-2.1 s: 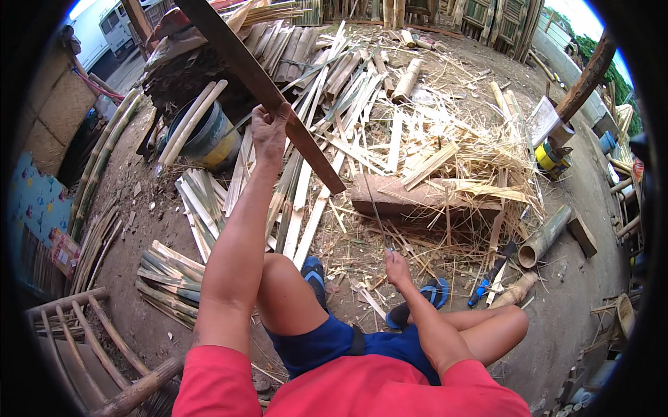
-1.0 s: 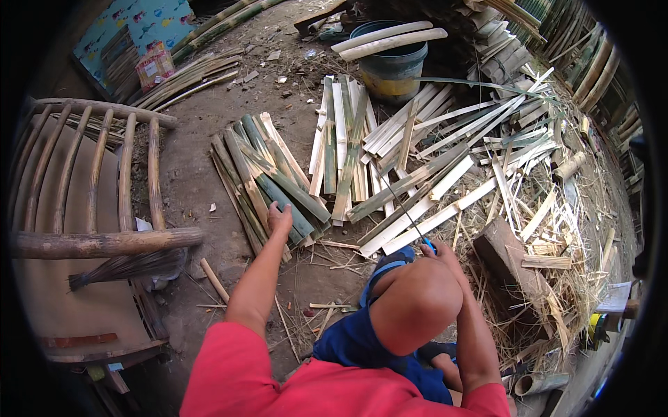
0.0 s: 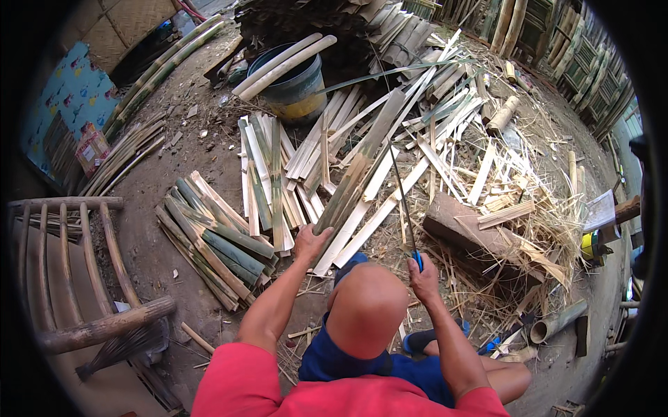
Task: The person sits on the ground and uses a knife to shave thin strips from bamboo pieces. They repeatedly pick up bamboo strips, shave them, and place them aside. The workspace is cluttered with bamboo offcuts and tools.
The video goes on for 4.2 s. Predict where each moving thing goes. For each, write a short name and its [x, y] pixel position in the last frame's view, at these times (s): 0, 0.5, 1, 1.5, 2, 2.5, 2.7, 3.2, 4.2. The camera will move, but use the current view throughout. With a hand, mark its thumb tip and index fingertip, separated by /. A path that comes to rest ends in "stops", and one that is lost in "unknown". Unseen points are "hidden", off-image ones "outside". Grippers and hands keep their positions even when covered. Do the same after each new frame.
long knife with blue handle: [406, 214] [477, 239] [484, 252] [519, 235] [566, 189] [573, 166] [525, 230] [566, 138] [451, 159]
green-backed bamboo slat: [358, 167] [412, 91] [484, 158] [490, 156] [504, 187] [505, 187] [504, 206] [505, 203] [458, 160]
left hand: [333, 230]/[318, 230] [496, 116]/[459, 53] [563, 119]/[562, 97] [583, 130]/[580, 121] [599, 182]/[618, 136] [597, 174]/[609, 111] [599, 175]/[616, 120] [602, 162]/[610, 104] [557, 142]/[531, 61]
right hand: [409, 260]/[412, 263] [455, 282]/[456, 284] [465, 300]/[470, 292] [496, 302]/[504, 288] [527, 295]/[542, 279] [517, 277]/[526, 268] [518, 271]/[525, 263] [528, 261]/[538, 253] [460, 247]/[470, 238]

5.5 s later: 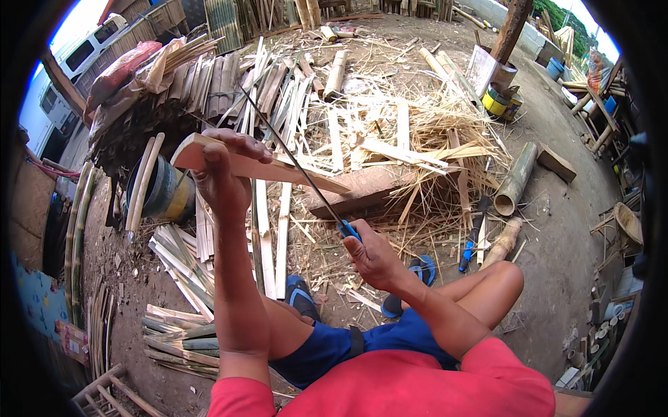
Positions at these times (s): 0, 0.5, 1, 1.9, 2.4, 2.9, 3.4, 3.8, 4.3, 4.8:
long knife with blue handle: [303, 172] [335, 191] [277, 169] [302, 179] [301, 168] [347, 203] [342, 196] [359, 213] [362, 215] [324, 188]
green-backed bamboo slat: [264, 170] [254, 171] [250, 178] [245, 170] [259, 159] [251, 166] [255, 150] [247, 134] [259, 126] [258, 156]
left hand: [203, 153]/[234, 142] [184, 160]/[219, 150] [189, 154]/[215, 149] [179, 144]/[197, 136] [239, 132]/[227, 123] [227, 132]/[222, 135] [248, 136]/[256, 139] [277, 154]/[260, 144] [287, 142]/[281, 141] [229, 117]/[220, 102]
right hand: [349, 236]/[353, 238] [354, 231]/[359, 232] [324, 226]/[331, 230] [327, 226]/[334, 228] [339, 232]/[344, 237] [357, 230]/[362, 238] [360, 228]/[365, 238] [373, 239]/[374, 254] [370, 243]/[374, 255] [344, 233]/[351, 235]

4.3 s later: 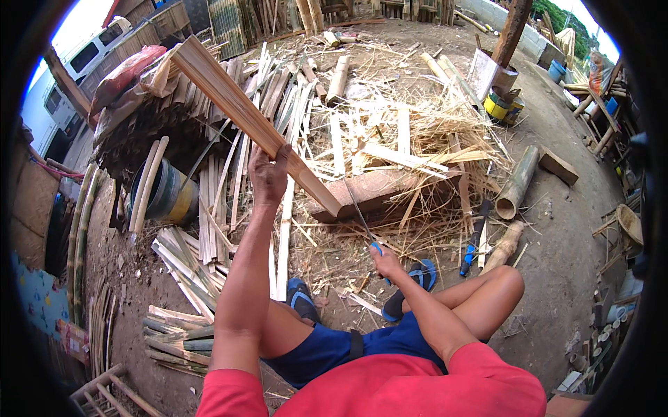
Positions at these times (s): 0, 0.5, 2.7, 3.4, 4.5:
long knife with blue handle: [363, 219] [325, 192] [314, 192] [343, 211] [278, 181]
green-backed bamboo slat: [261, 130] [260, 158] [251, 180] [243, 173] [235, 182]
left hand: [288, 147]/[282, 146] [231, 122]/[222, 107] [226, 158]/[222, 146] [223, 158]/[219, 144] [231, 155]/[215, 158]
right hand: [371, 247]/[375, 258] [344, 236]/[351, 238] [342, 239]/[348, 245] [353, 232]/[359, 242] [323, 239]/[329, 245]

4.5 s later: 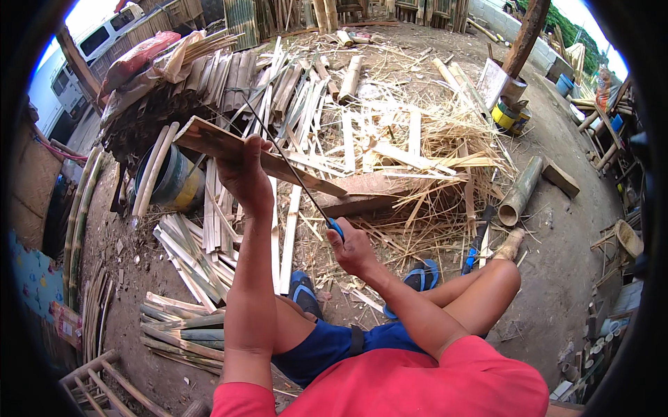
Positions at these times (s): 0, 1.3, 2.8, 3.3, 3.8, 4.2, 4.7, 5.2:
long knife with blue handle: [293, 171] [262, 259] [357, 224] [391, 205] [321, 85] [318, 118] [342, 169] [316, 83]
green-backed bamboo slat: [267, 163] [192, 311] [182, 318] hidden hidden hidden hidden hidden
dark olive bamboo slat: hidden [249, 254] [203, 145] [291, 132] [307, 141] [328, 151] stops
left hand: [256, 139]/[238, 141] [222, 311]/[215, 318] [259, 190]/[235, 178] [288, 97]/[261, 83] [259, 94]/[264, 69] [279, 91]/[255, 55] [283, 71]/[262, 34] [277, 67]/[246, 33]
right hand: [334, 232]/[339, 238] [291, 265]/[303, 261] [372, 254]/[378, 259] [400, 247]/[403, 243] [370, 202]/[376, 173] [366, 199]/[374, 179] [356, 188]/[366, 181] [358, 164]/[366, 159]

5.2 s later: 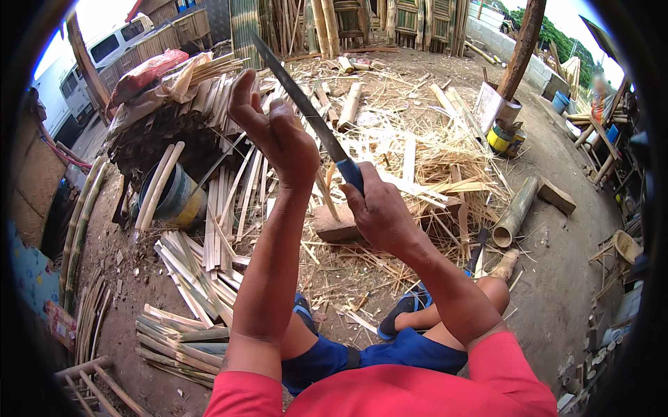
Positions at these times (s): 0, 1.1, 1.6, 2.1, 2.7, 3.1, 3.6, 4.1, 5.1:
long knife with blue handle: [313, 117] [335, 207] [322, 198] [337, 215] [325, 197] [364, 241] [306, 185] [330, 204] [299, 188]
dark olive bamboo slat: [319, 181] [305, 166] [269, 176] [261, 184] [279, 179] [270, 183] [268, 179] [265, 179] [271, 170]
left hand: [277, 105]/[251, 72] [265, 99]/[252, 72] [224, 134]/[200, 110] [194, 146]/[185, 132] [226, 149]/[251, 145] [212, 148]/[236, 144] [213, 139]/[228, 139] [201, 151]/[228, 145] [251, 159]/[243, 147]
right hand: [350, 191]/[357, 187] [341, 221]/[348, 216] [337, 236]/[344, 231] [357, 251]/[363, 247] [341, 233]/[347, 245] [363, 248]/[368, 259] [321, 236]/[329, 244] [351, 246]/[354, 256] [332, 246]/[337, 254]

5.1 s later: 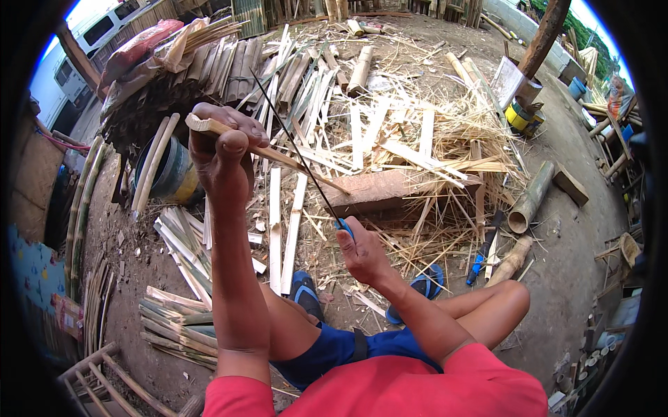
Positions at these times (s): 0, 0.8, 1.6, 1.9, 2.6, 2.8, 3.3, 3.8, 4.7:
long knife with blue handle: [305, 164] [301, 158] [374, 214] [377, 219] [329, 166] [292, 158] [358, 194] [297, 161] [362, 187]
dark olive bamboo slat: [267, 152] [265, 147] [317, 120] [275, 127] [290, 166] [289, 170] [284, 169] [295, 164] [284, 153]
left hand: [235, 143]/[227, 124] [234, 108]/[229, 112] [255, 125]/[257, 123] [304, 147]/[297, 143] [252, 124]/[253, 120] [249, 131]/[250, 126] [246, 138]/[247, 136] [251, 134]/[254, 126] [222, 132]/[270, 122]
right hand: [343, 232]/[348, 239] [331, 215]/[337, 223] [385, 243]/[382, 258] [384, 248]/[381, 259] [343, 212]/[349, 218] [340, 214]/[347, 216] [362, 217]/[367, 227] [344, 227]/[350, 226] [376, 222]/[381, 233]

